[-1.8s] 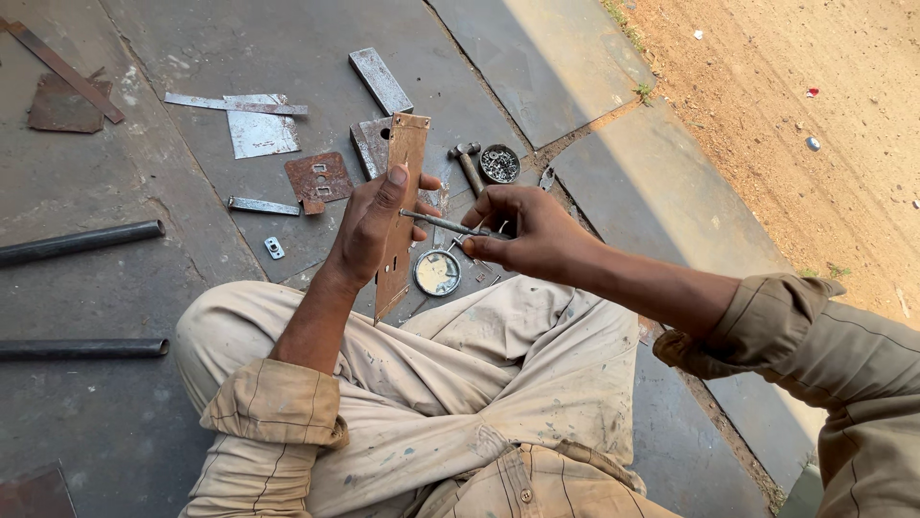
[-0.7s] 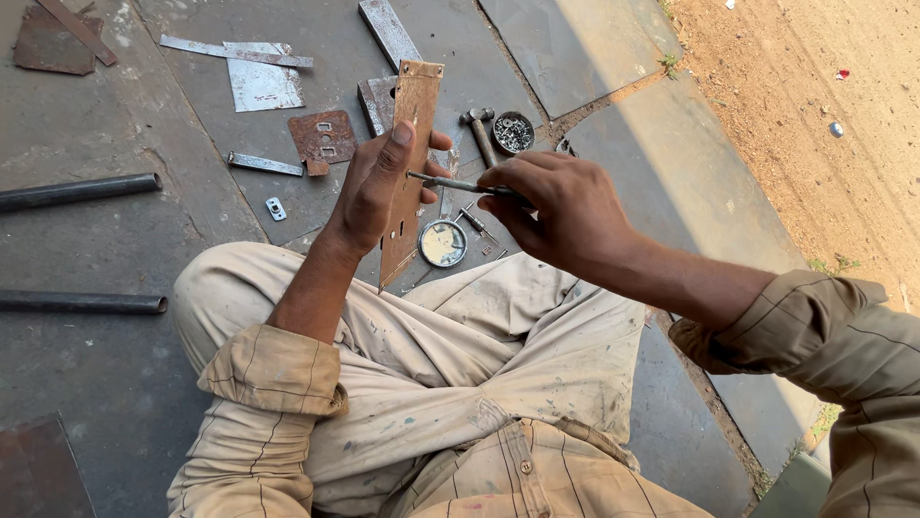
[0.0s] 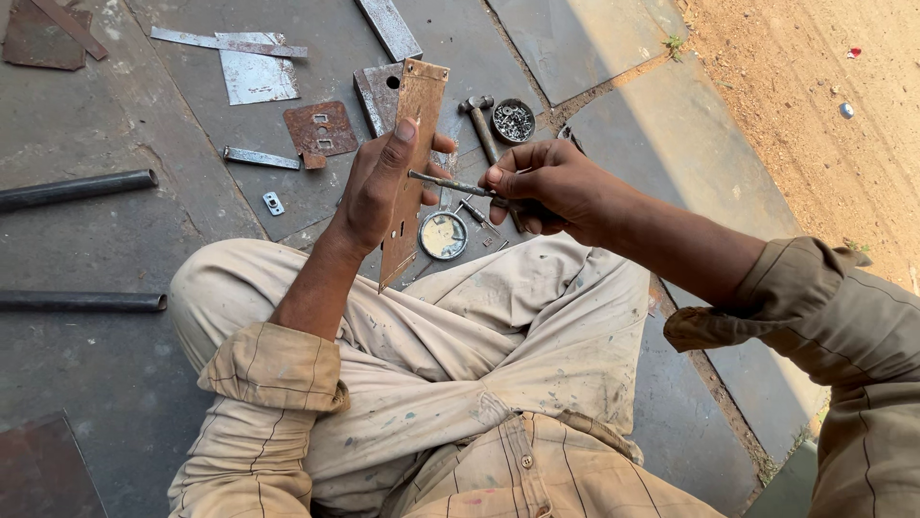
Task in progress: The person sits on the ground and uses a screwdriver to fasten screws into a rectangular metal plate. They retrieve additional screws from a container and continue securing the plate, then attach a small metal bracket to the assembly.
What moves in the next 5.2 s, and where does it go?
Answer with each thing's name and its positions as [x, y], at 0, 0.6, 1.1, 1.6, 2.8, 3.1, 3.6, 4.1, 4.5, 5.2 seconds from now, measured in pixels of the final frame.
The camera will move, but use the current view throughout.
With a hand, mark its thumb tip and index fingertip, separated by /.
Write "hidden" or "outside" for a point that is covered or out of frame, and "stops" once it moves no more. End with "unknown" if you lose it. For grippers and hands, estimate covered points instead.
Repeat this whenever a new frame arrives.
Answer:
rusty rectangular metal lock plate: [411, 173] [417, 175] [417, 176] [418, 174] [453, 177] [491, 157] [489, 158] [482, 160] [476, 170] [370, 138]
thin metal screwdriver: [471, 189] [471, 194] [472, 196] [473, 192] [462, 218] [513, 193] [507, 207] [501, 222] [471, 253] [430, 295]
left hand: [403, 130]/[446, 144] [411, 131]/[448, 146] [416, 133]/[449, 147] [409, 128]/[447, 141] [420, 136]/[443, 157] [480, 174]/[474, 157] [480, 179]/[474, 169] [471, 165]/[456, 183] [440, 150]/[453, 150] [345, 117]/[356, 112]
right hand: [489, 178]/[489, 191] [489, 199]/[496, 192] [488, 205]/[493, 194] [491, 208]/[497, 191] [465, 243]/[452, 206] [516, 238]/[488, 196] [512, 251]/[489, 201] [505, 265]/[490, 213] [531, 223]/[480, 217] [453, 290]/[451, 276]

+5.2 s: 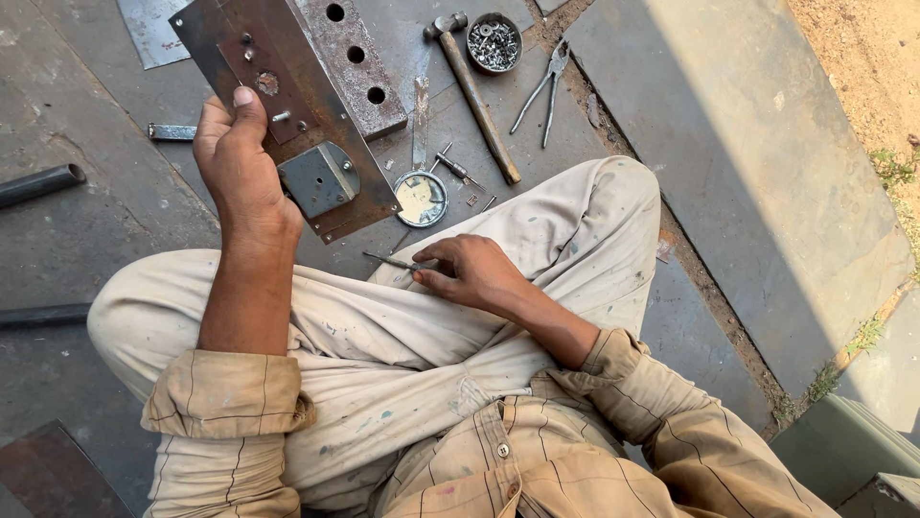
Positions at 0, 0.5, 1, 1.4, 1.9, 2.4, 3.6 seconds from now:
rusty rectangular metal lock plate: [285, 112] [343, 141] [365, 149] [365, 147] [364, 153] [364, 151] [354, 146]
thin metal screwdriver: [410, 266] [424, 216] stops
small silver screw: hidden hidden hidden hidden [502, 38] [525, 17] hidden
left hand: [243, 90]/[258, 80] [315, 108]/[327, 97] [348, 107]/[359, 106] [348, 106]/[357, 106] [346, 112]/[356, 112] [345, 110]/[355, 111] [339, 109]/[347, 110]
right hand: [423, 273]/[423, 255] [542, 19]/[530, 1] [523, 47]/[497, 20] [511, 48]/[482, 31] [516, 49]/[490, 24] [557, 21]/[533, 5] [545, 16]/[535, 4]

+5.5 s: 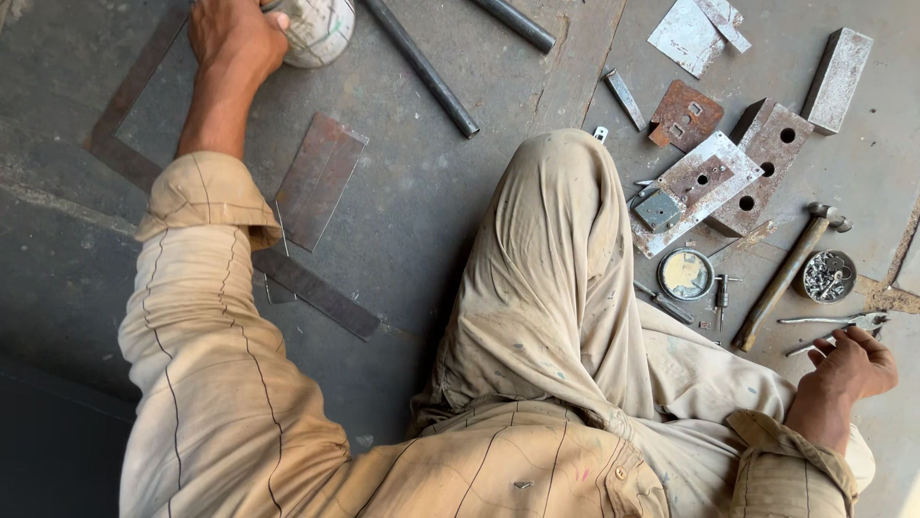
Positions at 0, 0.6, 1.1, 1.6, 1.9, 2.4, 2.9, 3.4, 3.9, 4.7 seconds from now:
teal paint can of small hardware: [310, 26] [413, 190] [414, 205] [405, 215] [424, 216] [428, 193] [418, 178] [429, 167] stops
left hand: [293, 29]/[273, 15] [366, 166]/[349, 145] [360, 183]/[385, 132] [374, 174]/[423, 139] [409, 175]/[464, 151] [454, 164]/[482, 133] [462, 139]/[461, 127] [473, 152]/[483, 136] [481, 154]/[488, 139] [481, 149]/[487, 136]
right hand: [846, 327]/[855, 316] [846, 327]/[858, 314] [857, 341]/[875, 324] [846, 333]/[860, 310] [843, 332]/[858, 309] [777, 300]/[774, 299] [467, 228]/[436, 203] [411, 210]/[394, 197] [422, 188]/[417, 173] [402, 131]/[394, 101]

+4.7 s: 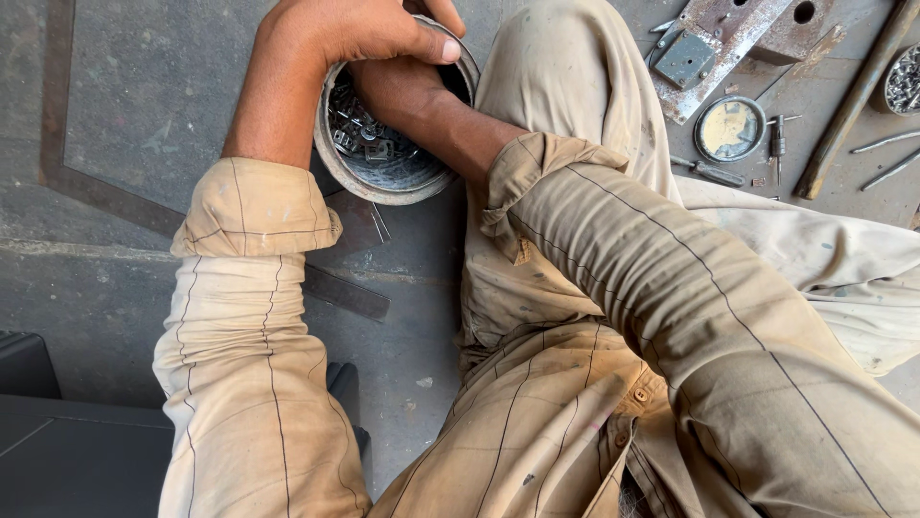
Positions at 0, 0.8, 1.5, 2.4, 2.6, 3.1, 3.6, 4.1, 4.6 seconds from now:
rusty rectangular metal lock plate: [719, 35] [719, 35] [719, 35] [719, 35] [733, 36] outside [810, 96] [799, 74] [805, 86]
teal paint can of small hardware: [397, 112] [401, 119] [394, 123] [344, 89] stops
small silver screw: hidden hidden hidden hidden hidden [824, 193] [914, 127] outside hidden
left hand: [450, 55]/[453, 34] [453, 64]/[454, 32] [446, 68]/[450, 35] [758, 1]/outside [784, 108]/outside [893, 24]/outside [814, 132]/[886, 68] [792, 108]/outside [799, 125]/[891, 27]
right hand: [351, 60]/[328, 24] [355, 67]/[336, 41] [358, 82]/[342, 65] [752, 221]/[748, 205] [772, 210]/[764, 201] [820, 211]/[818, 192] [915, 152]/outside outside [907, 52]/[879, 56]

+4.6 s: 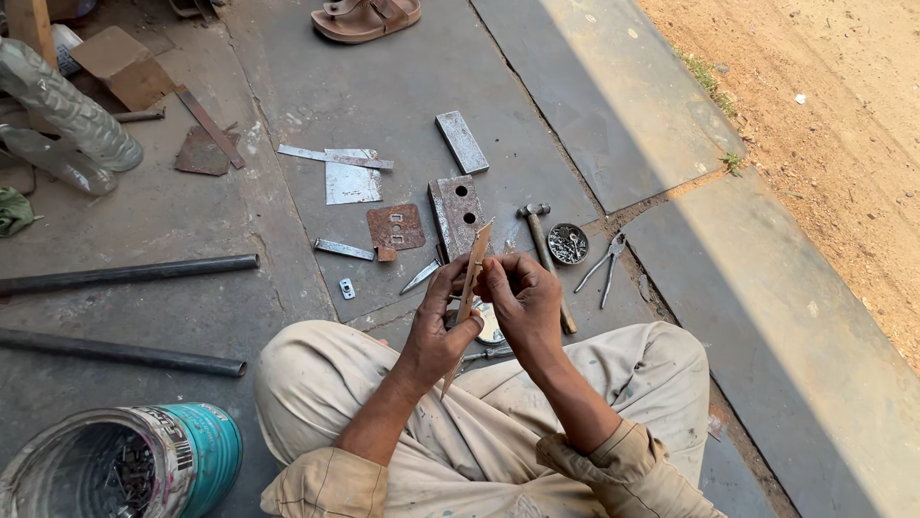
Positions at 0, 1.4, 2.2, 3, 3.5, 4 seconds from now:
rusty rectangular metal lock plate: [469, 295] [465, 286] [481, 291] [414, 392] [333, 448] [356, 370]
left hand: [476, 317]/[472, 257] [471, 314]/[467, 255] [473, 324]/[484, 266] [412, 440]/[406, 357] [337, 489]/[332, 409] [367, 419]/[343, 366]
right hand: [490, 263]/[485, 267] [487, 260]/[481, 267] [500, 265]/[495, 291] [435, 361]/[439, 403] [358, 423]/[375, 448] [376, 374]/[378, 366]

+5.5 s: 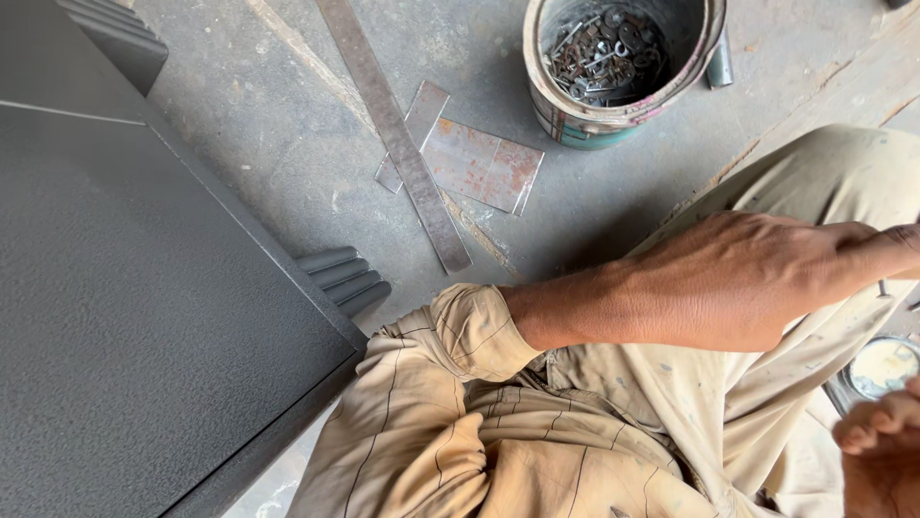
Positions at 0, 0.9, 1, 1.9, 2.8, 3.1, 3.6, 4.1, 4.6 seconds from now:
rusty rectangular metal lock plate: hidden [827, 300] [839, 292] [841, 283] [857, 280] [862, 279] [840, 266] [851, 277] [847, 261]
small silver screw: hidden hidden hidden [821, 305] [830, 296] [826, 299] [809, 284] hidden hidden
left hand: [798, 277]/outside [813, 336]/[821, 319] [820, 328]/[819, 318] [816, 308]/[835, 299] [821, 303]/[846, 297] [816, 303]/[844, 297] [800, 287]/[822, 282] [807, 298]/[828, 294] [786, 270]/[830, 263]
right hand: outside/[895, 389] [858, 436]/[874, 444] [808, 413]/[834, 418] [819, 455]/[862, 439] [815, 454]/[883, 443] [822, 454]/[888, 439] [833, 440]/[833, 408] [831, 422]/[837, 406] [837, 402]/[845, 375]

